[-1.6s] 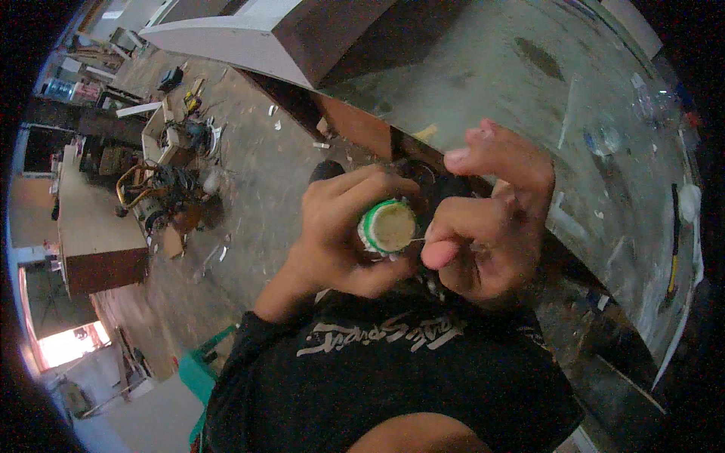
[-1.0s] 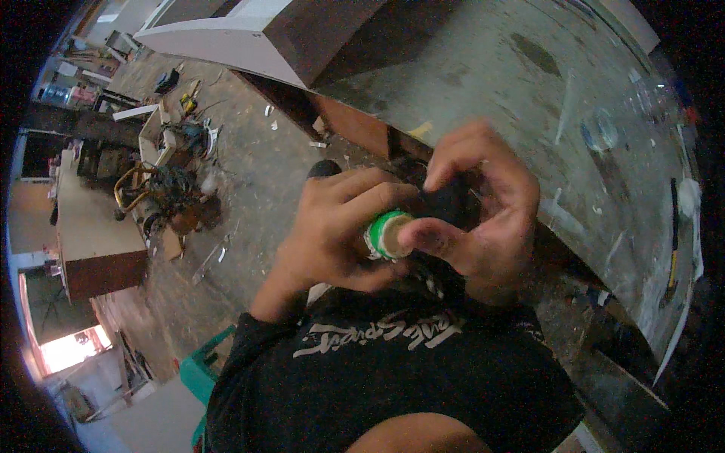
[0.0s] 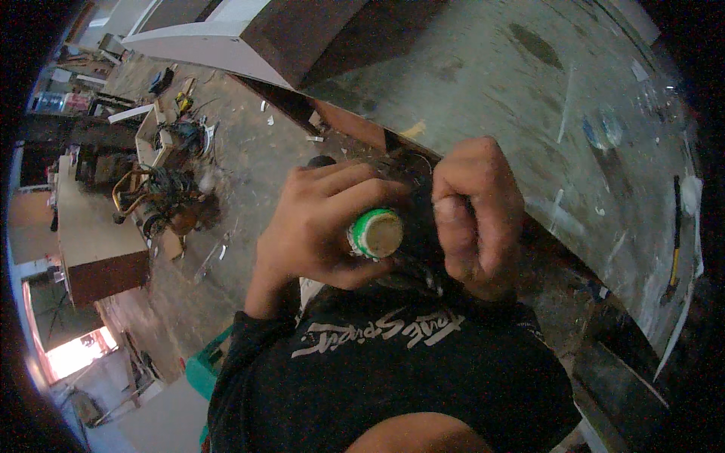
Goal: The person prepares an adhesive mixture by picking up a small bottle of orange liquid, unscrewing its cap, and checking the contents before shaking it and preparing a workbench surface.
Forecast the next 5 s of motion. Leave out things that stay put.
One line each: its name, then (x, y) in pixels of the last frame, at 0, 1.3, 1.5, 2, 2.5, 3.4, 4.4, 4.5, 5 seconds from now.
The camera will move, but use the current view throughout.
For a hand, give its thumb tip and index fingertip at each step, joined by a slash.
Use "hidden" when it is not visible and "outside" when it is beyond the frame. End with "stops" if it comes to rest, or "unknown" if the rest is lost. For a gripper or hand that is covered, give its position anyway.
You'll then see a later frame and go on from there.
green-capped bottle of orange liquid: (375, 236) (411, 248) (392, 255) (391, 272) (377, 274) (386, 263) (372, 273) (364, 283) (377, 280)
left hand: (386, 251)/(399, 197) (412, 286)/(424, 253) (397, 290)/(418, 252) (395, 308)/(416, 271) (394, 297)/(406, 261) (397, 285)/(410, 257) (403, 262)/(423, 227) (405, 279)/(428, 244) (395, 282)/(436, 260)
right hand: (432, 199)/(433, 190) (415, 272)/(413, 256) (404, 262)/(400, 251) (435, 276)/(448, 245) (435, 282)/(400, 269) (414, 263)/(371, 235) (438, 249)/(411, 228) (452, 271)/(421, 235) (436, 279)/(417, 272)

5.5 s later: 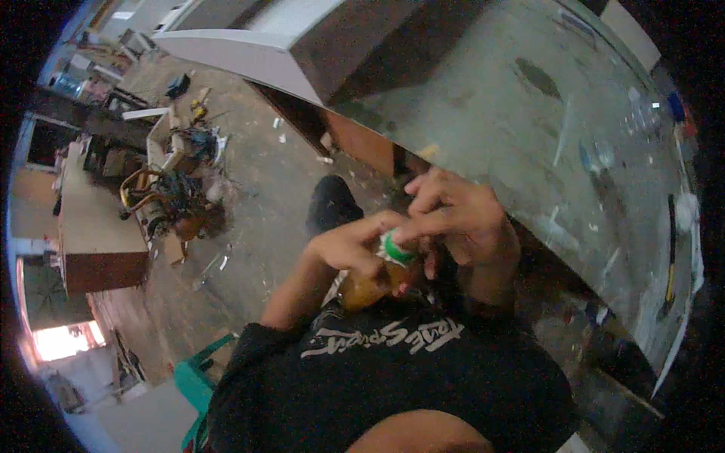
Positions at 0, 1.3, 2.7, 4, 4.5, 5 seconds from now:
green-capped bottle of orange liquid: (374, 281) (379, 270) (381, 264) (386, 259) (382, 264) (386, 265)
left hand: (385, 284)/(430, 257) (377, 278)/(420, 226) (413, 238)/(429, 223) (415, 238)/(430, 211) (415, 241)/(426, 225) (407, 248)/(430, 209)
right hand: (426, 231)/(404, 229) (422, 264)/(409, 235) (451, 190)/(459, 192) (409, 217)/(420, 199) (420, 204)/(435, 194) (408, 213)/(427, 203)

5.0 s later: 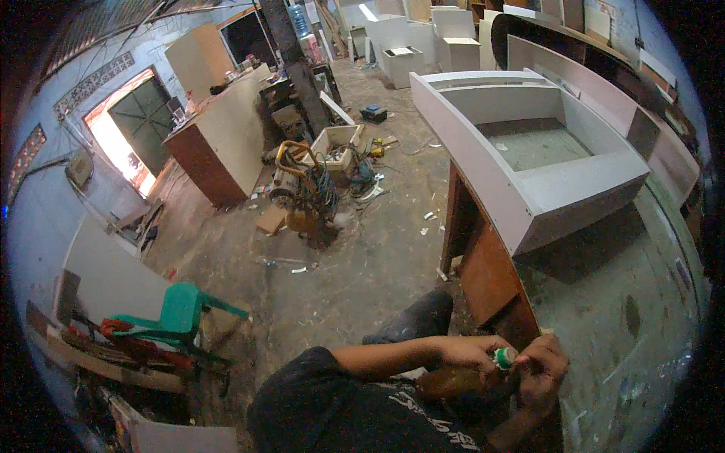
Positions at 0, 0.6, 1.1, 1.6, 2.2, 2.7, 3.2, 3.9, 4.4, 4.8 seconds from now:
green-capped bottle of orange liquid: (458, 381) (481, 360) (488, 349) (492, 334) (644, 332) (614, 372) (597, 382) stops
clear plastic bottle with blue cap: (648, 378) (648, 378) (648, 378) (648, 378) (672, 359) (638, 385) (635, 402) (641, 419) (643, 420) hidden
left hand: (484, 379)/(512, 365) (467, 380)/(501, 356) (486, 368)/(510, 345) (489, 346)/(513, 316) (638, 353)/(652, 332) (611, 393)/(628, 372) (594, 409)/(623, 358) (571, 415)/(630, 368) (576, 416)/(620, 375) (581, 410)/(620, 382)
right hand: (517, 356)/(526, 357) (512, 369)/(523, 364) (497, 369)/(510, 351) (544, 360)/(553, 360) unknown

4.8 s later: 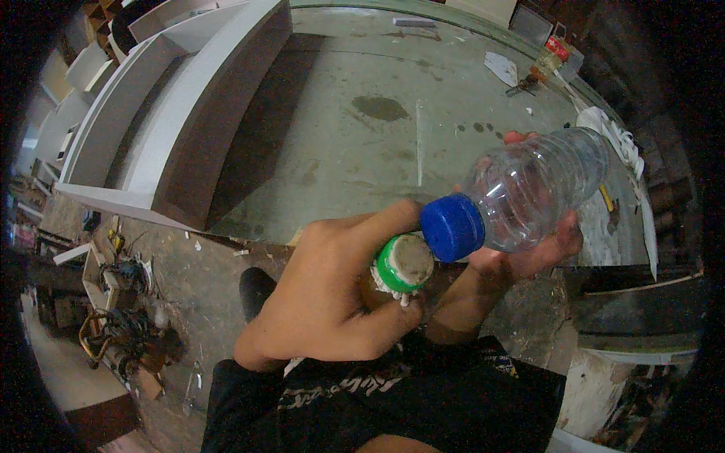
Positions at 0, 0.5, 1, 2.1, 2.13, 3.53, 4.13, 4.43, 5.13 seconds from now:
green-capped bottle of orange liquid: (395, 272) (391, 276) (394, 279) (376, 251) (377, 247) (332, 259) (329, 256) (327, 266) (336, 289)
clear plastic bottle with blue cap: (528, 190) (530, 187) (536, 188) (518, 160) (511, 153) (500, 127) stops
left hand: (409, 308)/(424, 227) (409, 316)/(418, 235) (407, 324)/(418, 237) (409, 287)/(410, 216) (407, 284)/(409, 212) (365, 281)/(359, 215) (357, 274)/(361, 219) (359, 286)/(364, 236) (364, 317)/(353, 275)
right hand: (580, 213)/(529, 135) (585, 220)/(533, 130) (589, 224)/(541, 127) (568, 184)/(518, 128) (562, 177)/(511, 126) (361, 252)/(346, 201) (337, 254)/(354, 214) (335, 265)/(351, 217) (350, 307)/(357, 274)

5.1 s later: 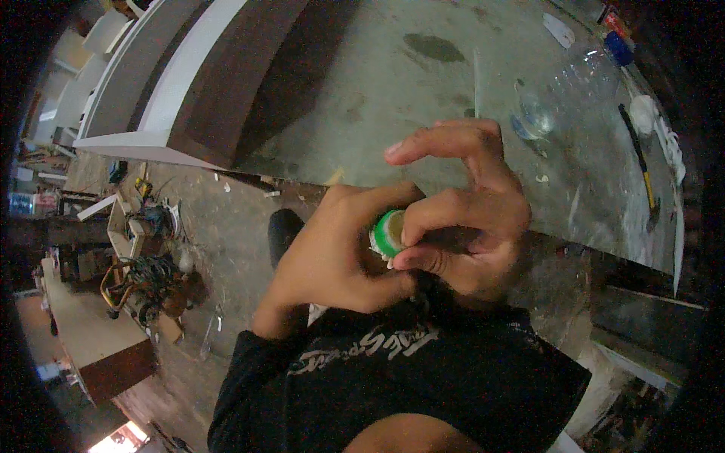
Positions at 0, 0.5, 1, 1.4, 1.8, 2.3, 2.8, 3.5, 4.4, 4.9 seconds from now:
green-capped bottle of orange liquid: (384, 241) (377, 270) (361, 280) (365, 276) (364, 286) (361, 286) (367, 279) (360, 288) (305, 205) (158, 127)
left hand: (411, 278)/(406, 227) (402, 306)/(414, 241) (394, 318)/(406, 263) (393, 314)/(393, 266) (388, 329)/(401, 272) (380, 325)/(397, 262) (380, 330)/(391, 230) (370, 316)/(391, 254) (303, 227)/(318, 131) (282, 118)/(286, 119)
right hand: (401, 266)/(414, 227) (423, 285)/(438, 248) (403, 304)/(387, 277) (403, 297)/(386, 274) (382, 314)/(380, 277) (386, 308)/(379, 274) (383, 287)/(409, 261) (376, 293)/(414, 261) (395, 210)/(394, 209) (448, 131)/(439, 126)

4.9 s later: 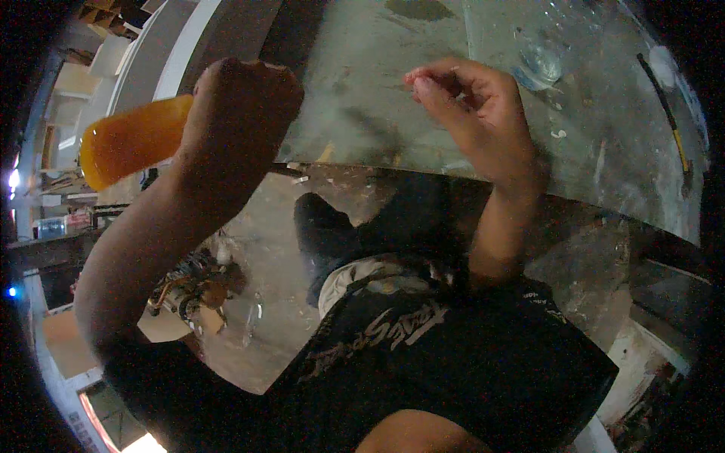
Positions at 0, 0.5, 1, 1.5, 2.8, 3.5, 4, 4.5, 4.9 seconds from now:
green-capped bottle of orange liquid: (145, 138) (232, 10) outside hidden hidden hidden hidden hidden hidden
left hand: (256, 106)/(260, 106) (247, 74)/(262, 47) (295, 222)/(292, 192) (361, 261)/(364, 243) (385, 222)/(388, 216) (382, 215)/(382, 212) stops

